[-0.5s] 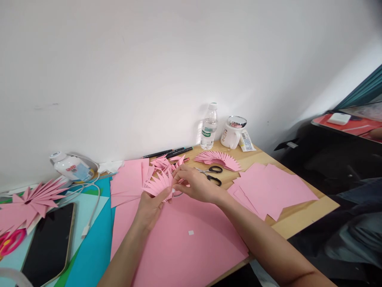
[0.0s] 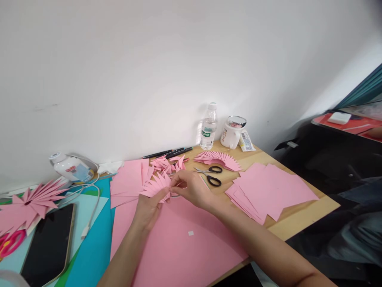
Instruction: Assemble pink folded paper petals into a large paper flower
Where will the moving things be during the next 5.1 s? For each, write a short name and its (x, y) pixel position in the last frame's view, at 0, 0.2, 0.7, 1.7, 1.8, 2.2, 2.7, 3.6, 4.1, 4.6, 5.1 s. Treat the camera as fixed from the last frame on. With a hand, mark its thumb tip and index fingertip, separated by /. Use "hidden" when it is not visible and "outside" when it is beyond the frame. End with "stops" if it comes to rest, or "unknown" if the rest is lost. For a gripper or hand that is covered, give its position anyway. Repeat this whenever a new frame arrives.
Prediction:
left hand: (171, 187)/(167, 189) (171, 188)/(168, 192) (168, 185)/(162, 178) (168, 185)/(162, 184) (168, 185)/(163, 183) (168, 185)/(163, 183) (169, 185)/(162, 183) (167, 188)/(158, 193) stops
right hand: (171, 190)/(174, 191) (169, 193)/(174, 186) (168, 185)/(174, 183) (168, 186)/(169, 187) (168, 185)/(170, 186) (168, 186)/(169, 187) stops

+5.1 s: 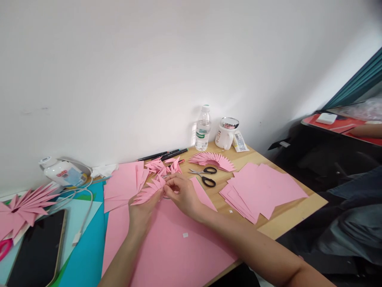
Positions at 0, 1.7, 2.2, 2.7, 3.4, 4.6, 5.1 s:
pink paper petal fan (partly assembled flower): (149, 190) (149, 187) (149, 187) (149, 187) (142, 185) (146, 185) (147, 185)
folded pink paper petal: hidden hidden hidden hidden (177, 167) (174, 164) (166, 174)
left hand: (163, 192)/(153, 197) (162, 187)/(154, 185) (162, 186)/(156, 176) (161, 187)/(157, 177) (153, 184)/(147, 178) (158, 186)/(148, 175) (160, 186)/(148, 172)
right hand: (167, 187)/(164, 191) (166, 187)/(168, 192) (162, 183)/(167, 190) (163, 185)/(167, 192) (185, 170)/(180, 172) (178, 167)/(174, 162) (168, 180)/(164, 173)

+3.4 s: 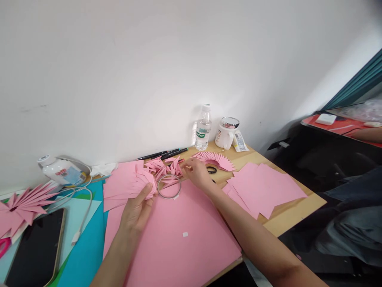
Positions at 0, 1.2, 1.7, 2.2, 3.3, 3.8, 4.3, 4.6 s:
pink paper petal fan (partly assembled flower): (142, 184) (146, 185) (147, 185) (146, 185) (146, 184) (148, 185) stops
folded pink paper petal: (177, 167) (174, 163) (166, 174) (171, 172) (164, 177) (163, 178) stops
left hand: (153, 183)/(147, 177) (158, 185)/(148, 174) (160, 186)/(148, 172) (157, 184)/(149, 172) (158, 184)/(150, 170) (159, 186)/(153, 173) (159, 187)/(155, 177) (159, 188)/(157, 178)
right hand: (185, 169)/(180, 172) (179, 167)/(174, 162) (169, 180)/(165, 173) (168, 181)/(166, 178) (166, 191)/(168, 187) (165, 192)/(165, 187) stops

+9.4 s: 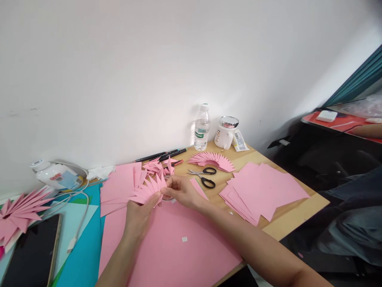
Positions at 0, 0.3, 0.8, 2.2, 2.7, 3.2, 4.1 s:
pink paper petal fan (partly assembled flower): (149, 190) (147, 190) (149, 190) hidden hidden (123, 196) (133, 201)
thin white tape roll: (167, 191) (167, 191) (167, 191) (166, 186) (159, 184) (141, 183) (150, 182)
black-handled scissors: (204, 175) (204, 175) (204, 175) (204, 175) (204, 175) (201, 178) (169, 194)
right hand: (158, 193)/(168, 192) (158, 191)/(167, 192) (159, 187)/(167, 189) (179, 188)/(174, 191) (168, 188)/(161, 174) (209, 177)/(203, 176) (164, 190)/(161, 178)

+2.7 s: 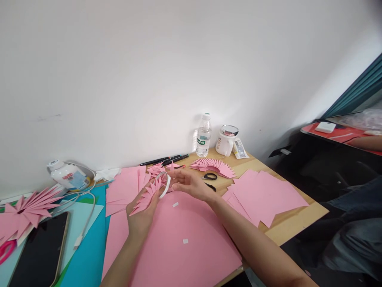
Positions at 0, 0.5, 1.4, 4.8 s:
pink paper petal fan (partly assembled flower): hidden (131, 195) (139, 200) (146, 190)
thin white tape roll: (164, 185) (147, 184) (154, 184) (165, 193)
black-handled scissors: (207, 180) (203, 182) (172, 193) (204, 197)
right hand: (172, 189)/(166, 176) (210, 182)/(204, 181) (169, 190)/(166, 179) (195, 185)/(194, 189)

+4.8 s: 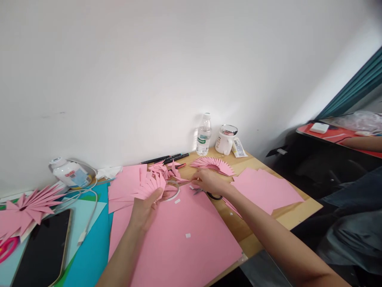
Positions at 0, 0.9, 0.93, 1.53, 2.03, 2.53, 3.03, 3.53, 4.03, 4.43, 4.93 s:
pink paper petal fan (partly assembled flower): (150, 186) (147, 185) (148, 185) (153, 187) (155, 187) (155, 192) (166, 203) (165, 201) (166, 198) stops
left hand: (165, 188)/(161, 185) (159, 187)/(153, 182) (159, 187)/(153, 182) (166, 188)/(161, 183) (168, 188)/(164, 184) (170, 191)/(169, 191) (157, 199)/(169, 194) (156, 199)/(166, 195) (163, 197)/(168, 193) (161, 197)/(164, 193) (163, 195)/(168, 191)
right hand: (196, 182)/(195, 186) (193, 184)/(195, 188) (192, 185)/(195, 188) (168, 189)/(171, 193) (170, 188)/(174, 175) (174, 183)/(175, 176) (178, 184)/(175, 173) (177, 187)/(174, 175) (177, 195)/(171, 176) (179, 203)/(169, 174) (178, 196)/(169, 174)

